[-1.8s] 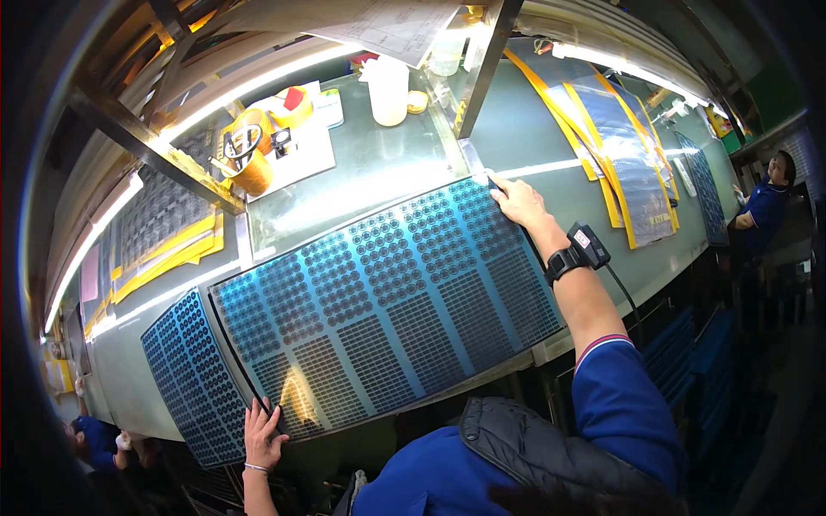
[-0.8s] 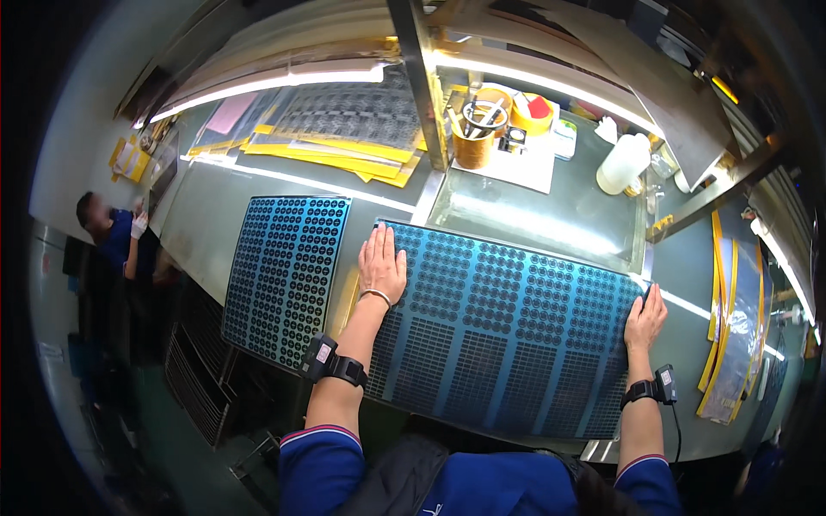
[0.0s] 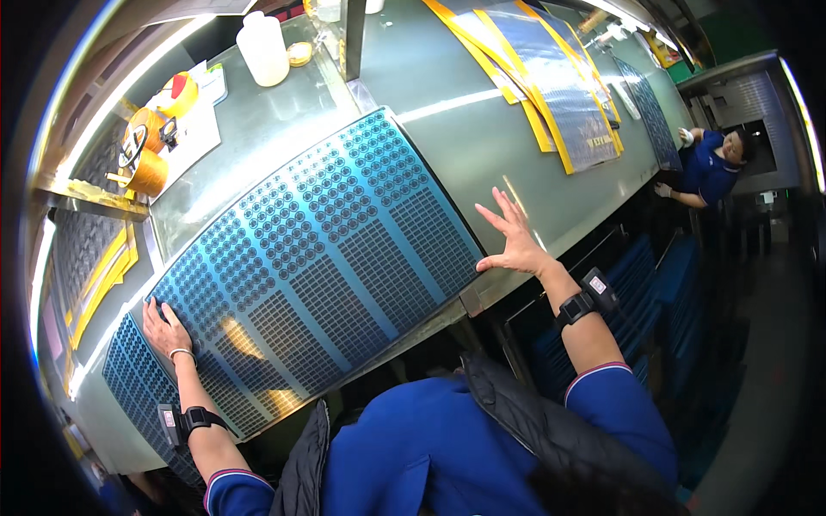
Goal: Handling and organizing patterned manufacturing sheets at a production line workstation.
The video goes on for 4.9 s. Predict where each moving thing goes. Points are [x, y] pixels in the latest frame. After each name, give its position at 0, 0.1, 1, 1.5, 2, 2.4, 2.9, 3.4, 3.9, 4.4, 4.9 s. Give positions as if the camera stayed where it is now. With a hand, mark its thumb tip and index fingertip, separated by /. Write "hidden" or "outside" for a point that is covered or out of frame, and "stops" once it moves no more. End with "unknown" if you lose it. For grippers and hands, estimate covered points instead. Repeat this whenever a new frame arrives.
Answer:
large blue panel with black grid pattern: [314, 264] [314, 267] [284, 279] [259, 303] [294, 322] [310, 302] [296, 348] [237, 414] outside hidden hidden
clear film with black circle pattern: [142, 387] [142, 387] [142, 387] [142, 387] [142, 387] [142, 387] [142, 387] [142, 387] [142, 387] [142, 387] [162, 411]
plain blue panel: [142, 387] [142, 387] [142, 387] [142, 387] [142, 387] [142, 387] [142, 387] [142, 387] [142, 387] [142, 387] [163, 408]
left hand: [162, 305]/[150, 298] [161, 307]/[149, 300] [178, 296]/[150, 296] [194, 357]/[166, 360] [278, 405]/[237, 401] [329, 404]/[339, 408] [282, 417]/[285, 405] [218, 463]/[215, 450] unknown
right hand: [479, 269]/[480, 205] [484, 272]/[479, 211] [373, 205]/[358, 174] [461, 194]/[458, 171] [497, 262]/[508, 233] [506, 290]/[504, 279] [476, 338]/[472, 320] [411, 352]/[398, 340] [372, 469]/[340, 455] unknown

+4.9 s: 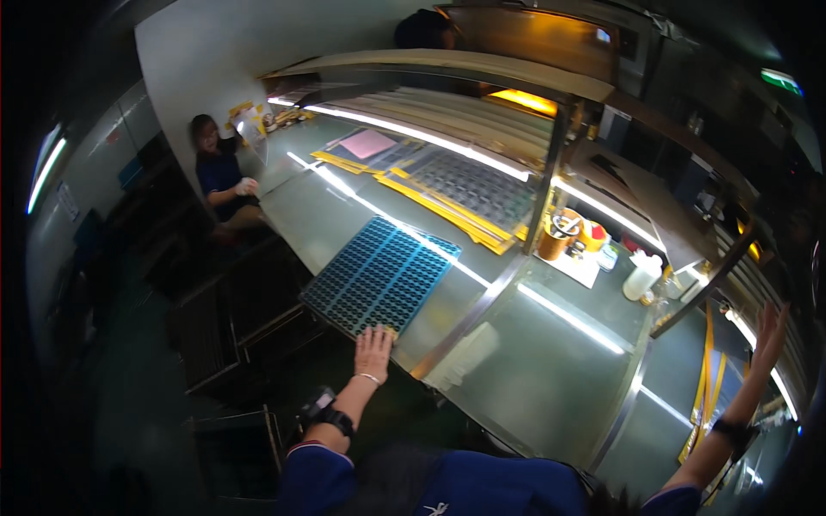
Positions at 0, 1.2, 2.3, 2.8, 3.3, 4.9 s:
clear film with black circle pattern: [381, 277] [394, 287] [405, 285] stops
plain blue panel: [381, 277] [395, 287] [406, 284] hidden hidden [401, 284]
left hand: [386, 361]/[389, 331] [406, 366]/[415, 351] [397, 366]/[411, 346] [494, 427]/[526, 408] [495, 412]/[522, 393] [440, 466]/[452, 455]
right hand: [780, 317]/[776, 305] [480, 492]/[487, 489] [466, 514]/[470, 509] outside unknown

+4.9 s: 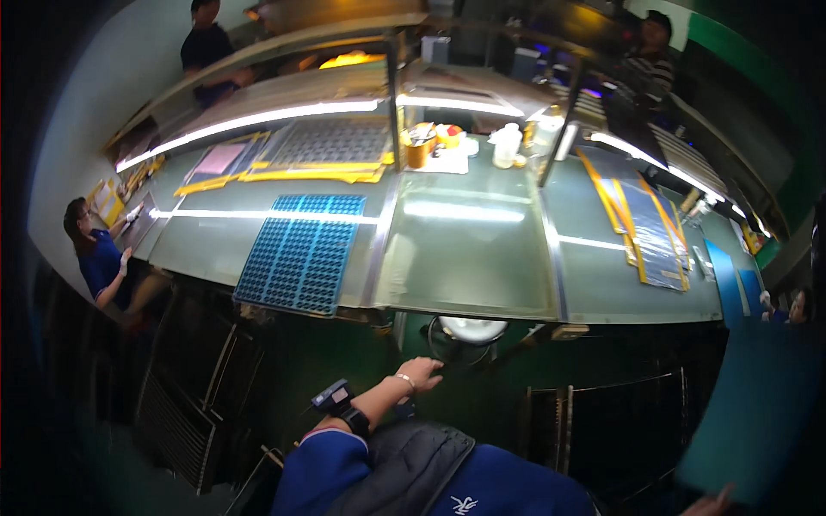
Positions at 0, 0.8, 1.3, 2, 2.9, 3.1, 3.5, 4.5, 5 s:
plain blue panel: hidden [475, 259] [479, 259] [490, 218] [461, 243] [456, 247] [462, 254] [465, 253] [453, 246]
left hand: [439, 380]/[440, 366] [338, 348]/[336, 342] [375, 307]/[377, 294] [407, 240]/[396, 251] [375, 261]/[362, 250] [369, 292]/[365, 285] [404, 293]/[391, 282] [408, 288]/[395, 281] [375, 340]/[368, 334]

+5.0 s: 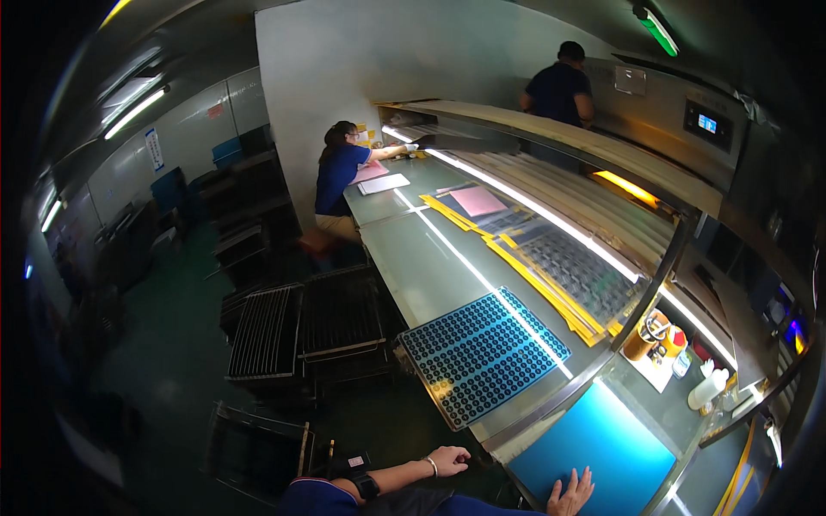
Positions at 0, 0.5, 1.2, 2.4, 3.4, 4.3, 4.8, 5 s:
left hand: [466, 467]/[468, 457] [462, 471]/[465, 461] [463, 472]/[468, 461] [461, 423]/[472, 408] [577, 459]/[587, 441] [475, 470]/[480, 460] [454, 452]/[466, 430] [457, 438]/[466, 429]

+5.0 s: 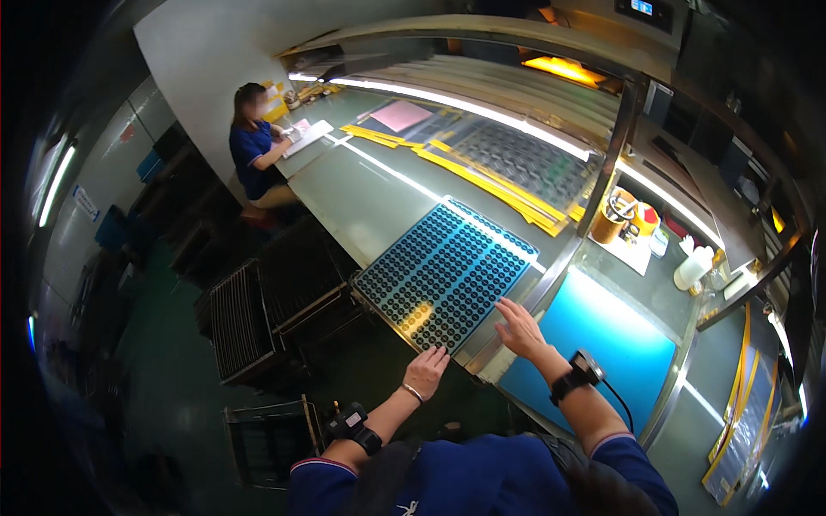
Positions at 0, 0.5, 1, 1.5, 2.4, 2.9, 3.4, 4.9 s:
right hand: [498, 324]/[499, 302] [491, 314]/[486, 298] [496, 302]/[492, 290] [491, 316]/[486, 298] [486, 339]/[478, 305] unknown

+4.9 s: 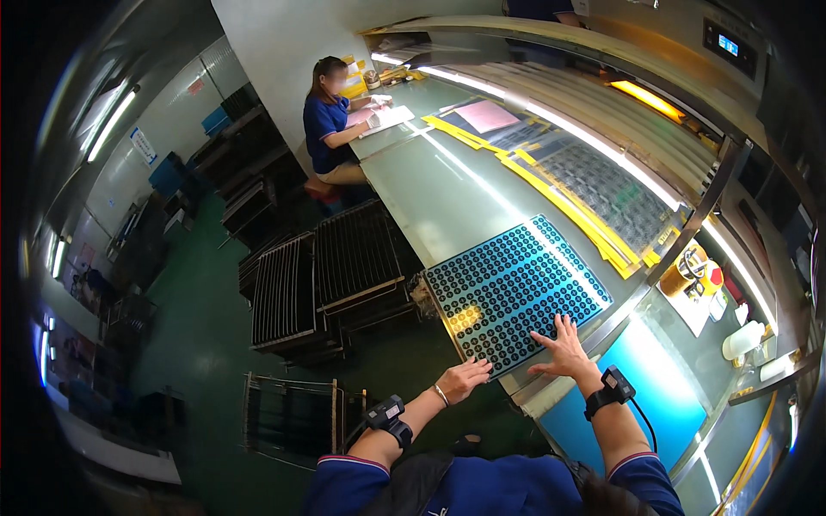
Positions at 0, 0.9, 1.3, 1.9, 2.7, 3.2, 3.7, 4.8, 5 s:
clear film with black circle pattern: [514, 295] [544, 225] [577, 367] [560, 433] [628, 417] [627, 416] [630, 417] [637, 421] [619, 421]
left hand: [480, 377]/[485, 374] [517, 352]/[523, 334] [472, 341]/[504, 362] [471, 404]/[467, 400] [545, 414]/[574, 394] [539, 422]/[574, 393] [542, 420]/[577, 393] [544, 425]/[582, 393] [529, 424]/[566, 392]

